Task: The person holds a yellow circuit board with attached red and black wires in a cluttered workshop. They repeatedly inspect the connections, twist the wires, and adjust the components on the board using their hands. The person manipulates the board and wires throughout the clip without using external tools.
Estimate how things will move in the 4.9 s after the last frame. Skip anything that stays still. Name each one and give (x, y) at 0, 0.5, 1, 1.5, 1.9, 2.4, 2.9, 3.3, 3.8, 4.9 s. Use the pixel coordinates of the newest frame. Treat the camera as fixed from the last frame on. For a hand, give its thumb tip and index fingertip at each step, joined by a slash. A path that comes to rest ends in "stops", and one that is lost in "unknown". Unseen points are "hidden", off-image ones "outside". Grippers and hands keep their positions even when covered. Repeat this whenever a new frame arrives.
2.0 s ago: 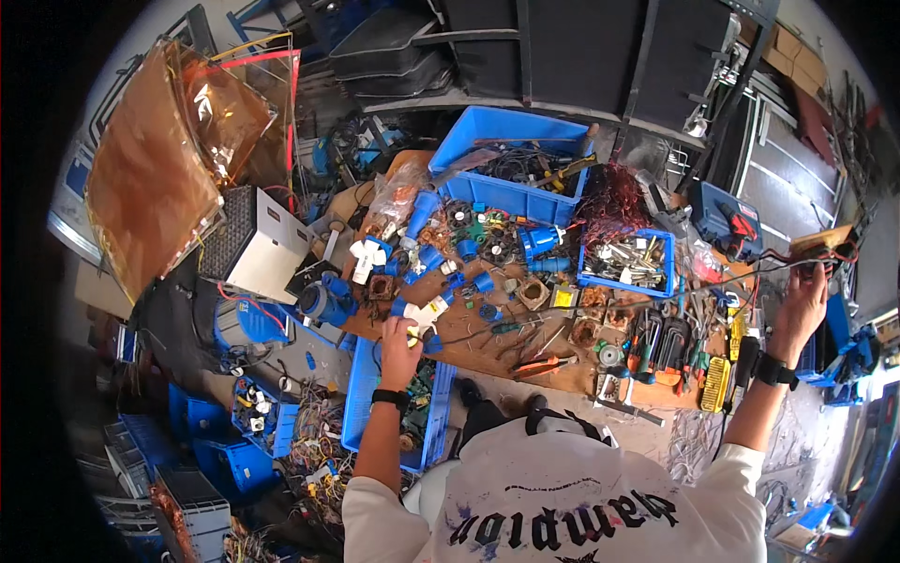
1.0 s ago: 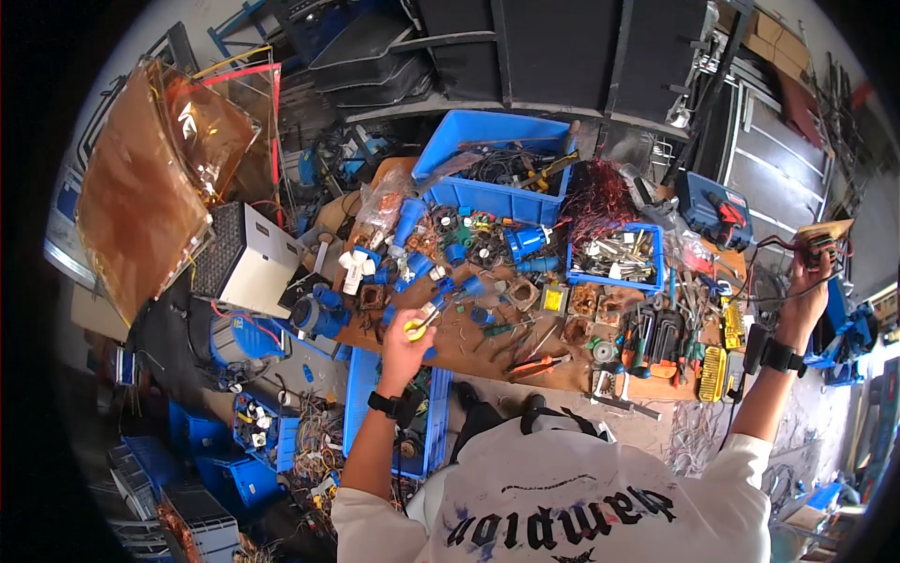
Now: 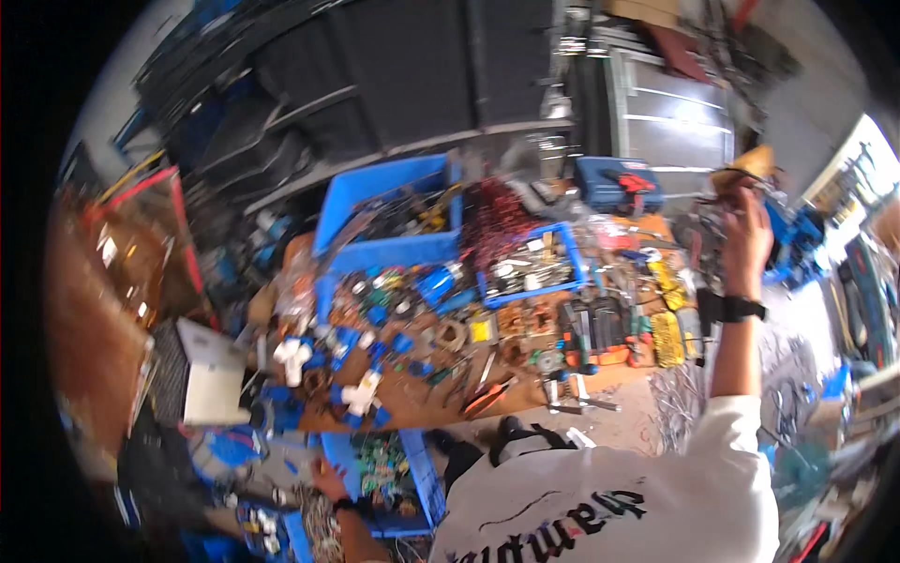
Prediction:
yellow circuit board with red and black wire coil: (742, 175) (744, 193) (716, 182) (659, 198) (631, 250) (607, 305) (601, 327) (590, 340) (585, 352) (573, 355)
small yellow tape roll: (310, 389) (283, 375) (244, 332) (260, 327) (334, 370) (343, 377) (361, 369) (367, 367) (367, 364) hidden
left hand: (324, 456)/(320, 454) (283, 389)/(299, 353) (302, 352)/(248, 317) (266, 327)/(288, 319) (335, 363)/(348, 365) (352, 379)/(352, 374) (362, 372)/(361, 364) (366, 374)/(362, 370) (375, 370)/(370, 370) (377, 370)/(364, 369)
right hand: (738, 211)/(744, 193) (744, 217)/(755, 197) (716, 218)/(719, 200) (663, 234)/(672, 216) (632, 284)/(643, 265) (606, 336)/(614, 317) (598, 355)/(613, 335) (586, 364)/(602, 344) (580, 377)/(598, 359) (565, 378)/(589, 360)

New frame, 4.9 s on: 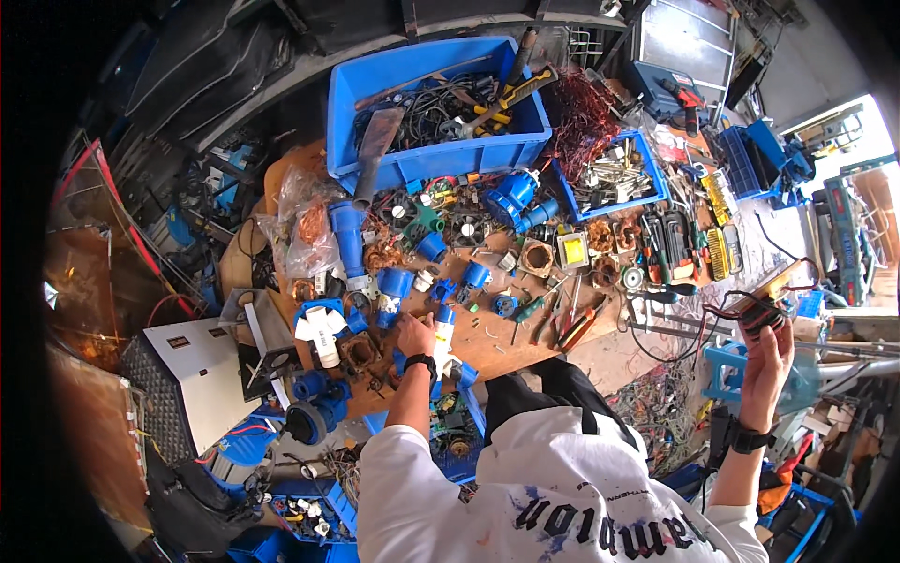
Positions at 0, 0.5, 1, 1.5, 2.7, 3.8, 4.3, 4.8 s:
yellow circuit board with red and black wire coil: (765, 304) (764, 303) (757, 302) (759, 299) (743, 285) (748, 288) (725, 262) (745, 251)
small yellow tape roll: hidden (424, 318) (421, 314) (414, 310) (425, 239) (448, 192) stops
left hand: (430, 316)/(410, 318) (433, 318)/(410, 316) (429, 322)/(409, 314) (419, 310)/(418, 308) (438, 238)/(422, 232) (470, 236)/(463, 221) (588, 272)/(587, 257) (716, 285)/(714, 267)
right hand: (769, 328)/(774, 308) (766, 327)/(772, 302) (761, 325)/(767, 300) (763, 322)/(766, 297) (750, 309)/(754, 285) (748, 314)/(760, 288) (732, 292)/(733, 258) (738, 303)/(754, 252)

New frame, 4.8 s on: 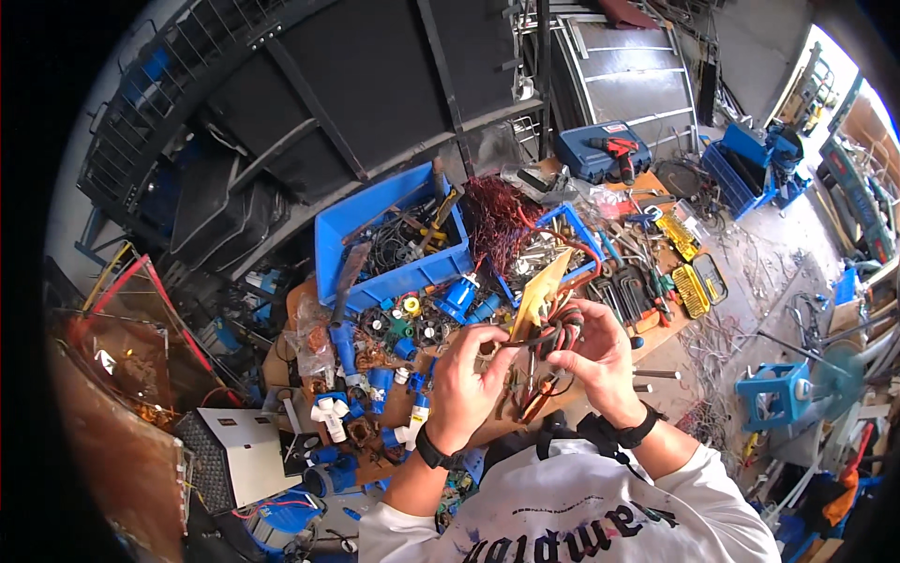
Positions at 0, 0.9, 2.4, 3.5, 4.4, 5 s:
yellow circuit board with red and black wire coil: (548, 310) (581, 307) (607, 301) (595, 335) (566, 377) (576, 404)
left hand: (513, 349)/(499, 336) (504, 352)/(496, 351) (521, 347)/(520, 332) (573, 402)/(552, 364) (574, 400)/(565, 355) (585, 403)/(551, 357)
right hand: (552, 358)/(572, 305) (585, 358)/(606, 301) (627, 363)/(644, 303) (613, 383)/(631, 319) (596, 415)/(599, 358) (622, 391)/(632, 388)

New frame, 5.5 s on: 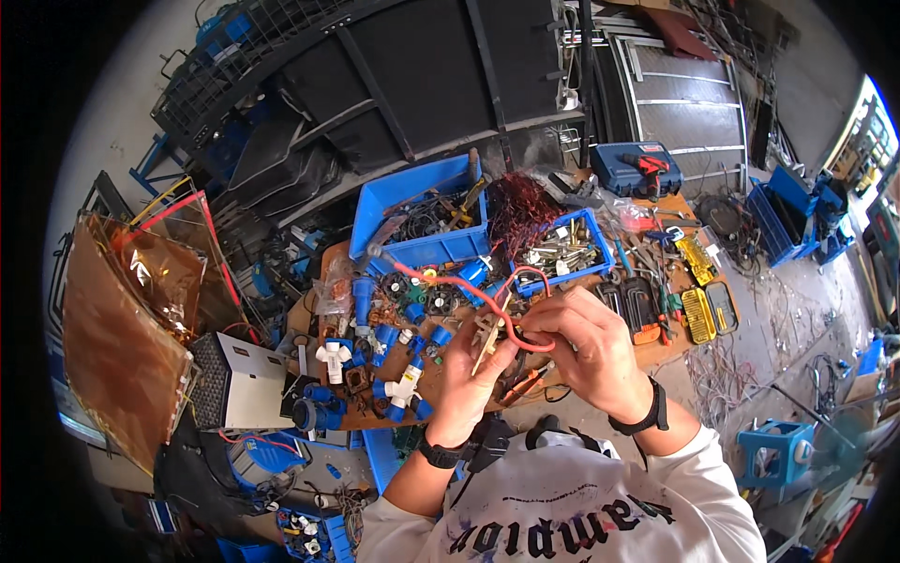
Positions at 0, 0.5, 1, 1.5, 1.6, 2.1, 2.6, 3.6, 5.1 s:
yellow circuit board with red and black wire coil: (501, 331) (498, 333) (448, 320) (444, 333) (443, 334) (438, 333) (451, 332) (439, 345) (311, 350)
left hand: (515, 344)/(502, 309) (506, 343)/(500, 316) (444, 328)/(479, 314) (457, 339)/(453, 317) (458, 341)/(437, 310) (460, 343)/(420, 309) (447, 333)/(457, 316) (463, 371)/(438, 322) (284, 339)/(318, 322)
right hand: (546, 336)/(535, 326) (541, 337)/(530, 316) (485, 389)/(487, 355) (498, 376)/(497, 370) (499, 374)/(498, 366) (492, 376)/(500, 378) (507, 339)/(510, 330) (452, 327)/(456, 320) (380, 326)/(375, 303)

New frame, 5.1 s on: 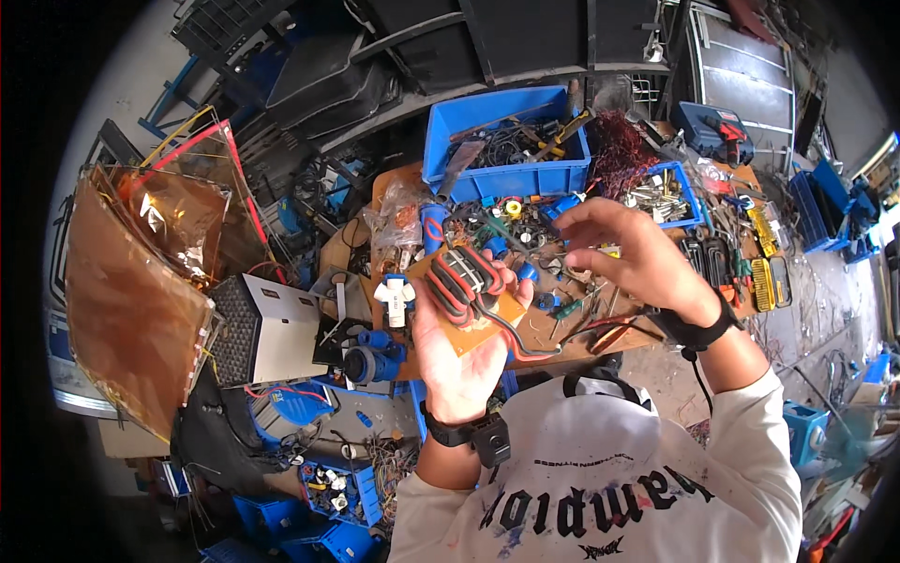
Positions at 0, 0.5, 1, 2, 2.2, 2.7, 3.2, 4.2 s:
yellow circuit board with red and black wire coil: (460, 291) (468, 280) (454, 299) (446, 321) (464, 323) (491, 330) (518, 347) (492, 342)
left hand: (409, 276)/(476, 250) (423, 262)/(464, 236) (422, 287)/(459, 256) (392, 342)/(445, 275) (402, 349)/(447, 276) (450, 382)/(472, 278) (490, 405)/(502, 294) (455, 397)/(475, 298)
right hand: (574, 258)/(566, 228) (626, 296)/(629, 281) (595, 363)/(599, 349) (545, 376)/(550, 361) (542, 373)/(548, 361) (570, 371)/(566, 369) (578, 378)/(583, 382) (576, 379)/(575, 362)

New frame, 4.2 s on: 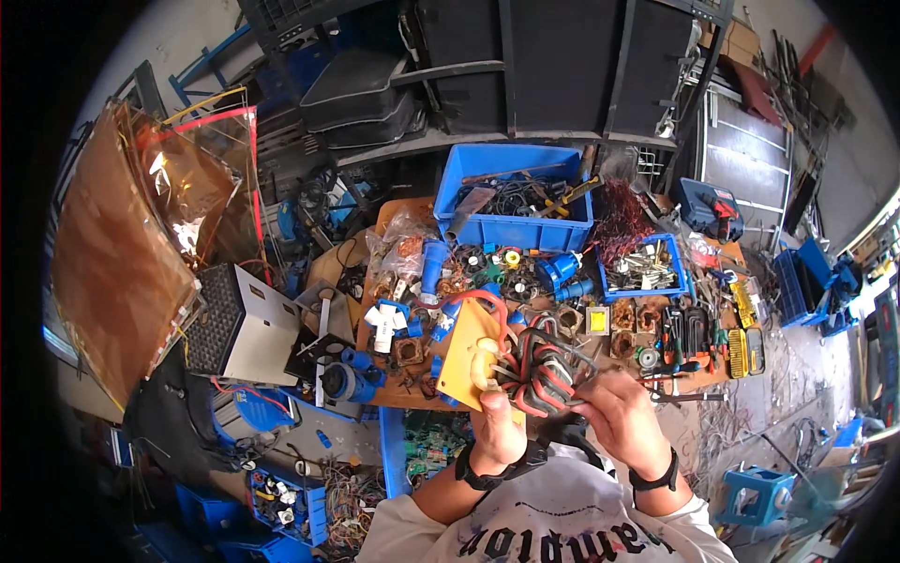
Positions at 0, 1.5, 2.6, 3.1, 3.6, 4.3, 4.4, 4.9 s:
yellow circuit board with red and black wire coil: (506, 366) (490, 359) (489, 354) (485, 354) (456, 368) (475, 420) (489, 428) (543, 475)
left hand: (483, 404)/(499, 323) (463, 389)/(469, 312) (436, 372)/(463, 317) (432, 375)/(476, 322) (408, 380)/(454, 339) (437, 438)/(443, 388) (452, 451)/(453, 399) (523, 502)/(516, 452)
right hand: (572, 411)/(573, 395) (593, 411)/(599, 396) (557, 427)/(558, 423) (559, 424)/(556, 423) (535, 442)/(535, 434) (568, 460)/(558, 451) (583, 462)/(571, 453) (628, 478)/(617, 469)

